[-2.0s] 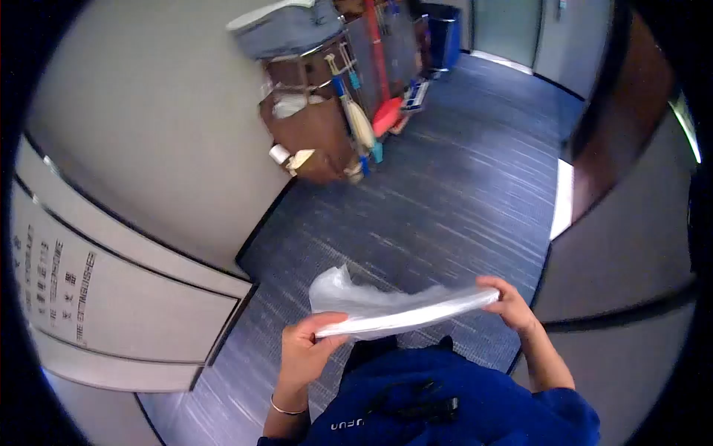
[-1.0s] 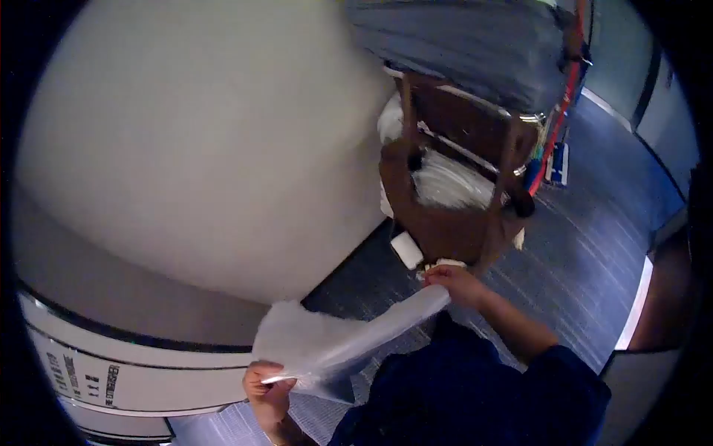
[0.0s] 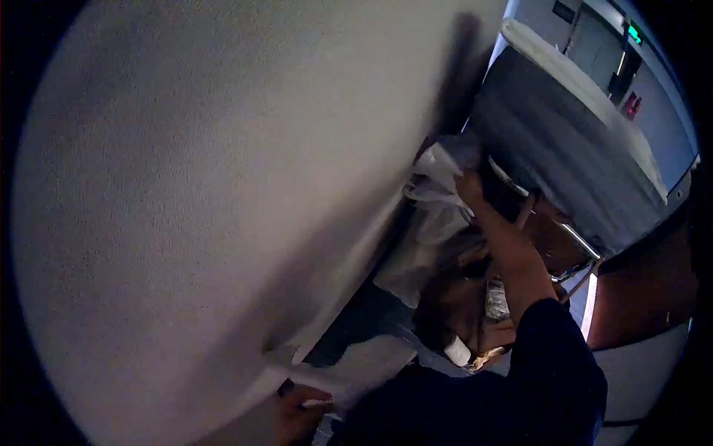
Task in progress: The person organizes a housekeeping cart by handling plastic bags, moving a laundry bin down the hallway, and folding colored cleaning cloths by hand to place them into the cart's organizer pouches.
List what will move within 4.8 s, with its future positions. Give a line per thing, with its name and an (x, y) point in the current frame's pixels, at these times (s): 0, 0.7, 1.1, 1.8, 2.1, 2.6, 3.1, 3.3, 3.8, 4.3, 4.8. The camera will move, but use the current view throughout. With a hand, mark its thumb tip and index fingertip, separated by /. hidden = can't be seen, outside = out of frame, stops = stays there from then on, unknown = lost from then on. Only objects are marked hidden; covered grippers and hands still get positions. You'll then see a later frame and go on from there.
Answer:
white translucent plastic bag: (351, 374) (496, 366) (598, 402) (610, 371) (627, 358) (641, 362) (644, 326) (640, 293) (642, 232) (631, 191) (615, 151)
left hand: (324, 406)/(318, 398) (480, 385)/(485, 375) (593, 410)/(600, 402) (622, 359)/(627, 350) (631, 350)/(633, 338) (642, 360)/(640, 345) (644, 328)/(642, 325) (644, 294)/(643, 291) (639, 231)/(639, 233) (627, 185)/(624, 190) (614, 156)/(609, 155)
right hand: (452, 183)/(454, 175) (502, 364)/(492, 364) (585, 424)/(598, 403) (613, 390)/(611, 386) (626, 369)/(624, 366) (644, 374)/(641, 373) (650, 333)/(646, 329) (643, 306)/(642, 299) (645, 230)/(644, 222) (633, 188)/(631, 189) (618, 144)/(613, 143)

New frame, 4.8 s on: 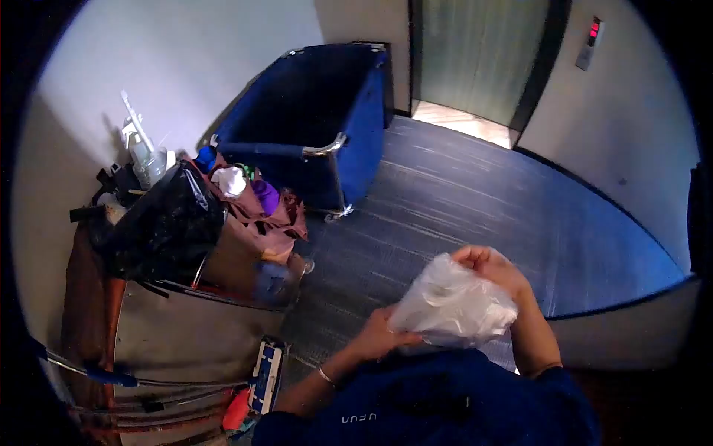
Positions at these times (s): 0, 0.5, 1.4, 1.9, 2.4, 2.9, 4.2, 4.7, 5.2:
white translucent plastic bag: (451, 303) (349, 181) (306, 168) (345, 197) (354, 192) (321, 195) (321, 196) (290, 260) (267, 242)
left hand: (421, 340)/(419, 316) (340, 194)/(334, 196) (327, 199)/(329, 205) (343, 212)/(342, 206) (347, 194)/(326, 179) (317, 205)/(293, 209) (311, 207)/(290, 210) (282, 276)/(261, 286) (262, 259)/(242, 258)
right hand: (479, 269)/(452, 259) (372, 146)/(356, 171) (314, 141)/(300, 133) (328, 210)/(308, 219) (330, 213)/(328, 229) (341, 154)/(330, 147) (361, 144)/(353, 139) (384, 124)/(372, 124) (353, 160)/(353, 148)

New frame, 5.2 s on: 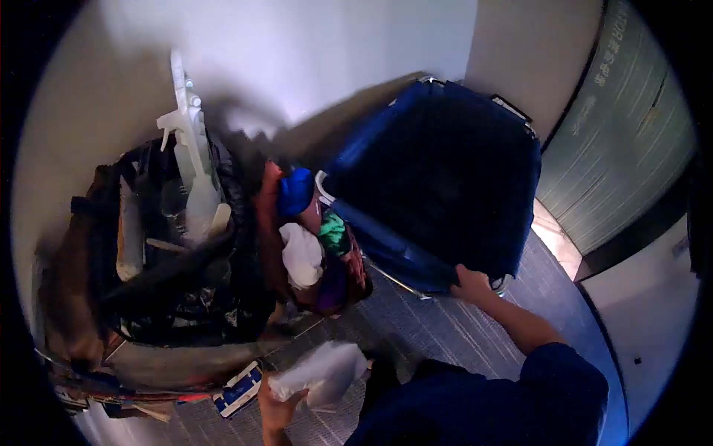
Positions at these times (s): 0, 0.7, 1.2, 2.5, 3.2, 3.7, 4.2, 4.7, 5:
white translucent plastic bag: (321, 374) (410, 408) (448, 376) (370, 103) (336, 124) (304, 176) (288, 193) stops
blue wheeled laundry bin: (437, 187) (502, 242) (535, 261) hidden hidden hidden hidden hidden hidden
brown fabric pocket organizer: (312, 243) (312, 243) (312, 243) (312, 243) (327, 270) (337, 257) (329, 220) (338, 217) (335, 215)
left hand: (308, 392)/(284, 377) (383, 423)/(358, 414) (412, 391)/(390, 382) (378, 129)/(371, 123) (343, 222)/(332, 226) (333, 218)/(329, 228) (344, 194)/(340, 205) (354, 191)/(350, 206) (348, 191)/(340, 201)
right hand: (451, 287)/(459, 271) (594, 304)/(594, 295) (570, 305)/(569, 300) (396, 143)/(375, 133) (354, 133)/(352, 138) (310, 190)/(313, 192) (301, 209)/(303, 212) stops

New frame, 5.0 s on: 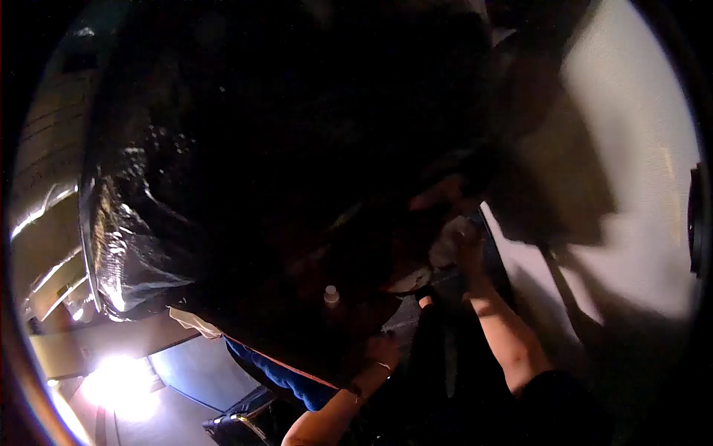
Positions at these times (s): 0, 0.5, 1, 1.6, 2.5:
white translucent plastic bag: (450, 241) (459, 256) (454, 260) hidden hidden
brown fabric pocket organizer: (290, 351) (278, 372) (316, 275) stops
left hand: (400, 350)/(394, 331) (377, 374)/(377, 372) (404, 425)/(404, 415) (357, 410)/(353, 403) (377, 438)/(382, 427)
right hand: (446, 247)/(447, 244) (468, 265)/(467, 260) (453, 356)/(451, 346) (356, 300)/(360, 289) (352, 276)/(362, 265)

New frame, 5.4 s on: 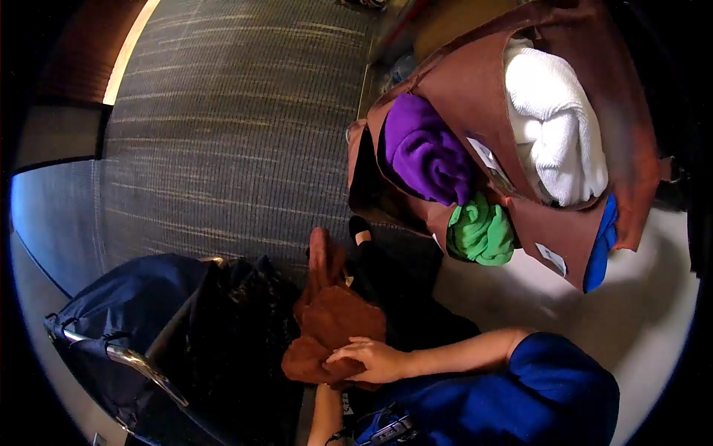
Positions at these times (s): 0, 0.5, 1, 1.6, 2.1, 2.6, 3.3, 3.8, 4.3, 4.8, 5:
blue wheeled laundry bin: (156, 346) (156, 346) (156, 346) (156, 346) (156, 346) (152, 407) (172, 392) stops
brown cleaning cloth: hidden hidden hidden hidden hidden hidden hidden (509, 413) outside hidden hidden
brown cleaning cloth: hidden hidden hidden (311, 308) (300, 307) (334, 349) (351, 363) outside outside outside outside
brown cleaning cloth: (334, 334) (332, 341) (347, 316) hidden hidden hidden hidden hidden hidden hidden hidden
right hand: (347, 379)/(329, 361) (360, 360)/(356, 327) (376, 331)/(364, 322) (384, 177)/(388, 179) (378, 181)/(392, 177) (186, 427)/(176, 414) (381, 393)/(378, 380) (545, 392)/(541, 375) outside unknown

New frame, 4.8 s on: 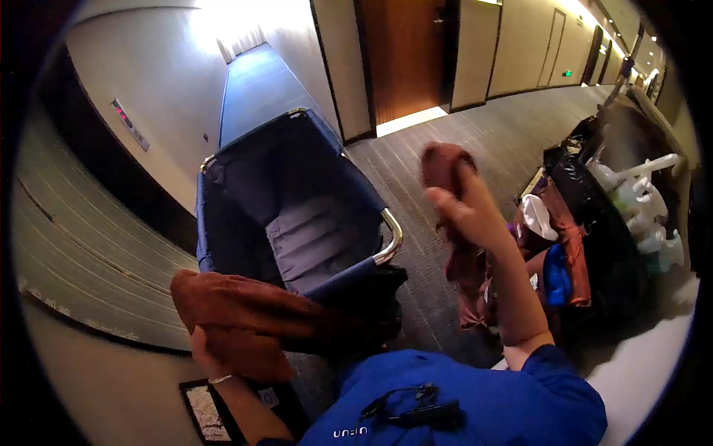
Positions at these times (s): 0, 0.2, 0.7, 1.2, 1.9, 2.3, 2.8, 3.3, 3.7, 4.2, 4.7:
blue wheeled laundry bin: (292, 212) (292, 212) (292, 212) (292, 212) (292, 212) (292, 212) (292, 212) (289, 221) (296, 239) (278, 215) (266, 170)
brown cleaning cloth: (455, 212) (401, 184) (378, 222) stops
brown cleaning cloth: (239, 312) (222, 327) (280, 284) (228, 283) (315, 292) (326, 290) stops
brown cleaning cloth: hidden hidden (318, 336) (495, 226) (450, 227) (444, 233) (433, 276) (437, 270) (426, 288) (414, 293) (329, 210)
left hand: (196, 328)/(211, 303) (182, 342)/(206, 310) (219, 300)/(241, 261) (163, 272)/(180, 254) (323, 318)/(311, 309) (396, 278)/(393, 266) (385, 258)/(390, 253) (321, 308)/(300, 304) (337, 335)/(316, 328) (312, 299)/(289, 280) (266, 224)/(251, 205)
right hand: (435, 197)/(441, 178) (366, 256)/(371, 222) (327, 315)/(305, 272) (507, 211)/(483, 196) (483, 191)/(455, 187) (471, 204)/(444, 203) (476, 264)/(470, 247) (402, 265)/(389, 246) (417, 285)/(408, 270) (388, 251)/(380, 239) (330, 195)/(327, 185)

